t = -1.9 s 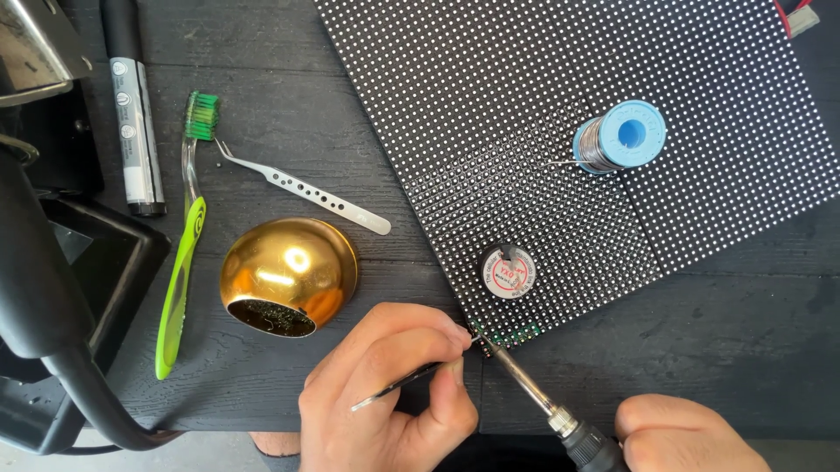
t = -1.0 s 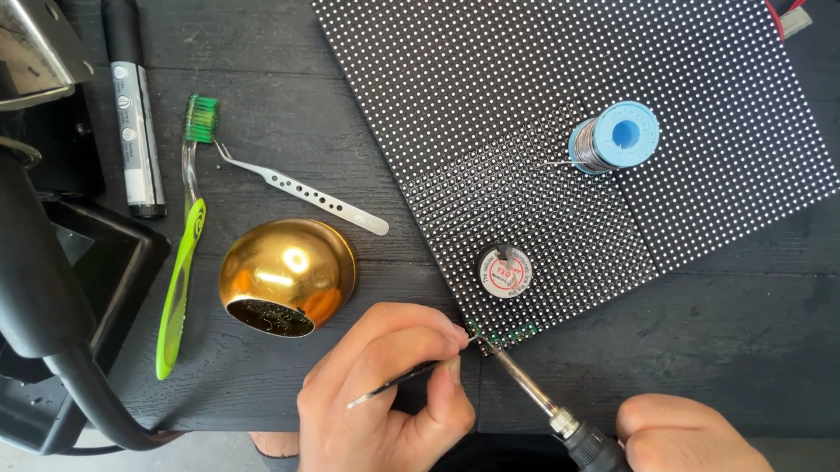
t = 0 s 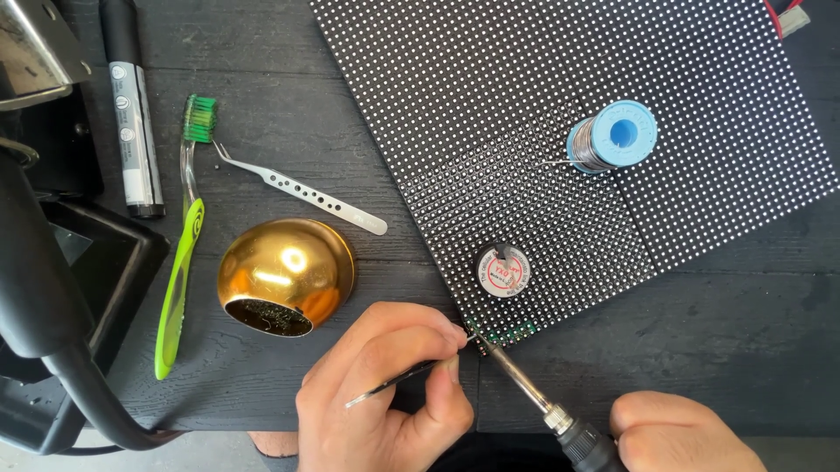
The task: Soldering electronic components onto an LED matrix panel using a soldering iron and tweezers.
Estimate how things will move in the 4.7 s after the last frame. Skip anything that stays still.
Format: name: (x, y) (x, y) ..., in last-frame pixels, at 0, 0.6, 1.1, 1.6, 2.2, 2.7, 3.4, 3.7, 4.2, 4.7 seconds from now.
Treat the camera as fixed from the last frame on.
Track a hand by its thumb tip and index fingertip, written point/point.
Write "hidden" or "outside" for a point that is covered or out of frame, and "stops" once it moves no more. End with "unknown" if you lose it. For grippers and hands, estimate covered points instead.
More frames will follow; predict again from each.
soldering iron with black handle: (583, 443) (581, 444) (581, 443) (582, 444) (583, 444) (583, 444) (580, 442) (579, 444) (585, 445) (649, 378)
right hand: (632, 435)/outside (623, 436)/outside (627, 436)/outside (626, 432)/outside (623, 440)/outside (617, 442)/outside (608, 444)/outside (614, 449)/outside (620, 453)/outside unknown

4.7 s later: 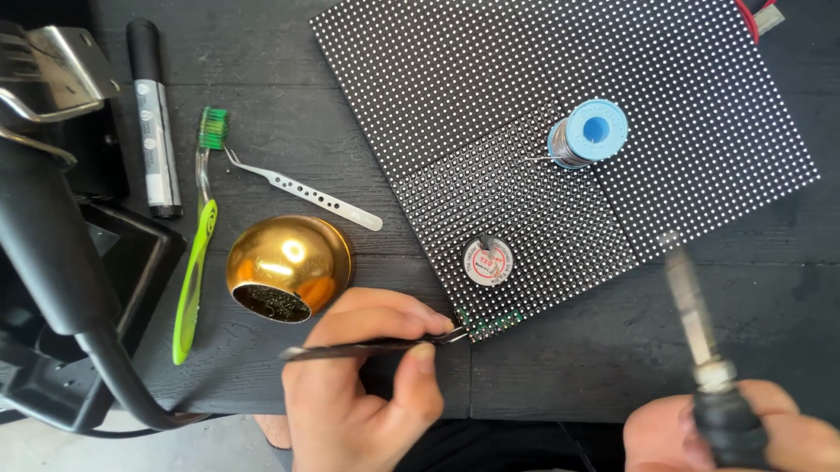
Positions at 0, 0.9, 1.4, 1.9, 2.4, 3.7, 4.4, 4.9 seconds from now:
soldering iron with black handle: (616, 358) (731, 232) (698, 228) (697, 225) (700, 225) (702, 228) (661, 248) (642, 257)
black curved tweezers: (374, 347) (396, 305) (396, 297) (397, 289) (407, 284) (401, 290) (370, 321) (362, 322)
left hand: (426, 338)/(419, 330) (457, 298)/(429, 294) (458, 293)/(430, 287) (455, 286)/(428, 280) (463, 284)/(439, 281) (457, 289)/(436, 283) (418, 327)/(414, 313) (407, 334)/(394, 288)

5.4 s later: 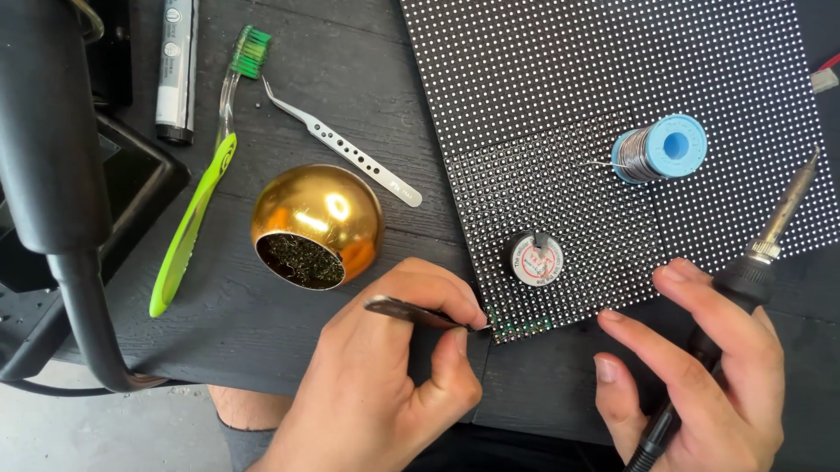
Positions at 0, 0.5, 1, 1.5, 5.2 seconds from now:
soldering iron with black handle: (745, 281) (748, 282) (751, 283) (757, 281) (601, 444)
black curved tweezers: (423, 316) (427, 319) (433, 323) (422, 320) (457, 301)
left hand: (450, 341)/(470, 314) (455, 337)/(474, 319) (460, 337)/(477, 319) (461, 336)/(473, 314) (500, 318)/(510, 296)
right hand: (614, 348)/(611, 313) (616, 351)/(609, 313) (616, 352)/(615, 311) (623, 352)/(619, 314) (618, 462)/(585, 439)

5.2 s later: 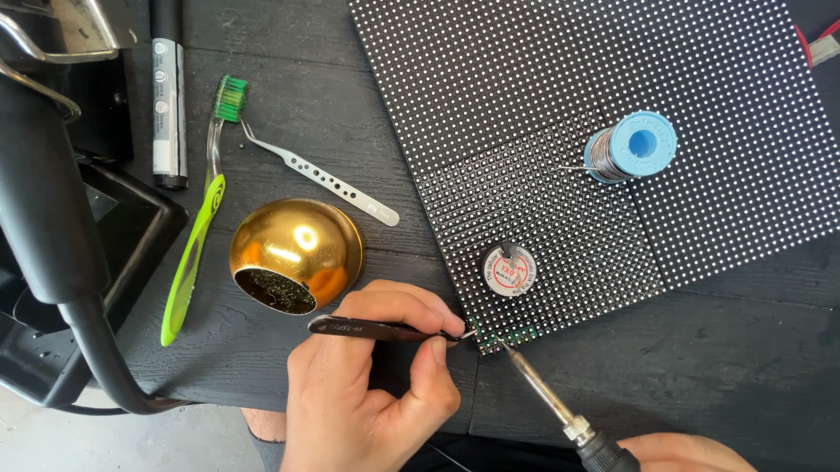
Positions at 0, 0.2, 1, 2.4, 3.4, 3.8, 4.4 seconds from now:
soldering iron with black handle: (602, 455) (597, 454) (573, 452) (579, 455) outside outside hidden
black curved tweezers: (387, 332) (387, 333) (382, 333) (387, 333) (371, 282) hidden hidden
blue spool of solder wire: (631, 148) (631, 148) (631, 148) (631, 148) (631, 148) (631, 148) (676, 150)
left hand: (435, 344)/(436, 324) (436, 345)/(435, 324) (441, 340)/(431, 323) (440, 340)/(438, 324) (361, 452)/(342, 402) unknown

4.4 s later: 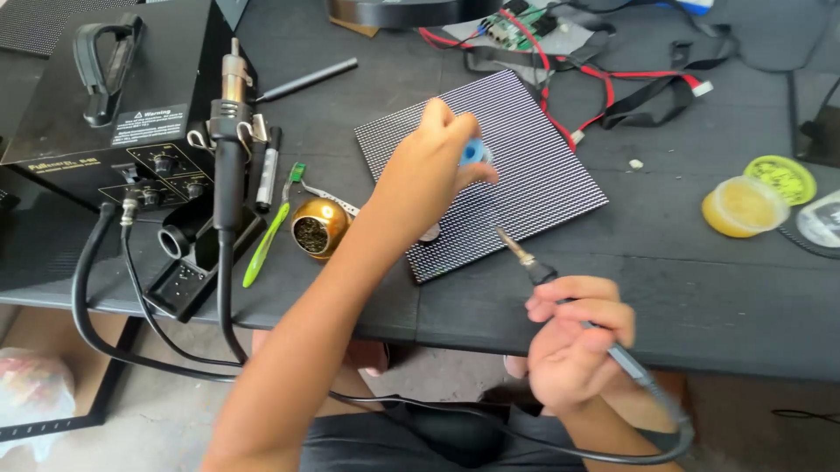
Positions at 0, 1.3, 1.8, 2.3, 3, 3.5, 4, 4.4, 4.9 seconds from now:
soldering iron with black handle: (542, 274) (477, 308) (476, 328) (482, 342) (463, 299) (473, 337) (484, 239) (441, 216) (457, 213)
blue spool of solder wire: (469, 156) (360, 262) (369, 258) (364, 269) (367, 265) (368, 263) (375, 277) (376, 294) (383, 295)
left hand: (498, 183)/(473, 149) (386, 237)/(382, 232) (393, 227)/(381, 222) (391, 241)/(375, 231) (403, 231)/(383, 229) (404, 231)/(382, 231) (401, 252)/(371, 249) (406, 279)/(381, 267) (412, 259)/(409, 256)
right hand: (610, 337)/(569, 315) (467, 316)/(475, 335) (475, 334)/(480, 350) (490, 350)/(490, 359) (467, 306)/(477, 331) (483, 342)/(486, 360) (442, 272)/(441, 277) (417, 271)/(409, 271) (441, 263)/(430, 266)

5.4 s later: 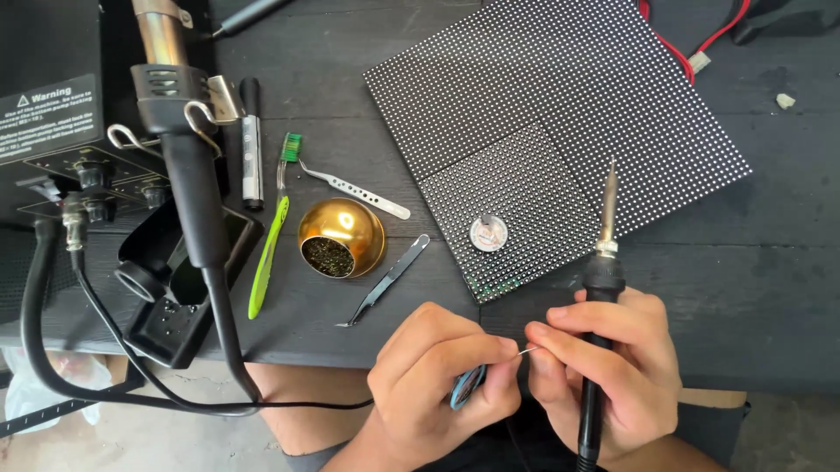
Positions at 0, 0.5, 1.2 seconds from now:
soldering iron with black handle: (604, 277) (630, 285) (612, 406)
blue spool of solder wire: (463, 385) (436, 356) (441, 288)
left hand: (513, 353)/(505, 347) (476, 305)/(479, 291) (482, 257)/(469, 259)
right hand: (543, 351)/(537, 331) (595, 358)/(633, 362) (584, 415)/(628, 425)

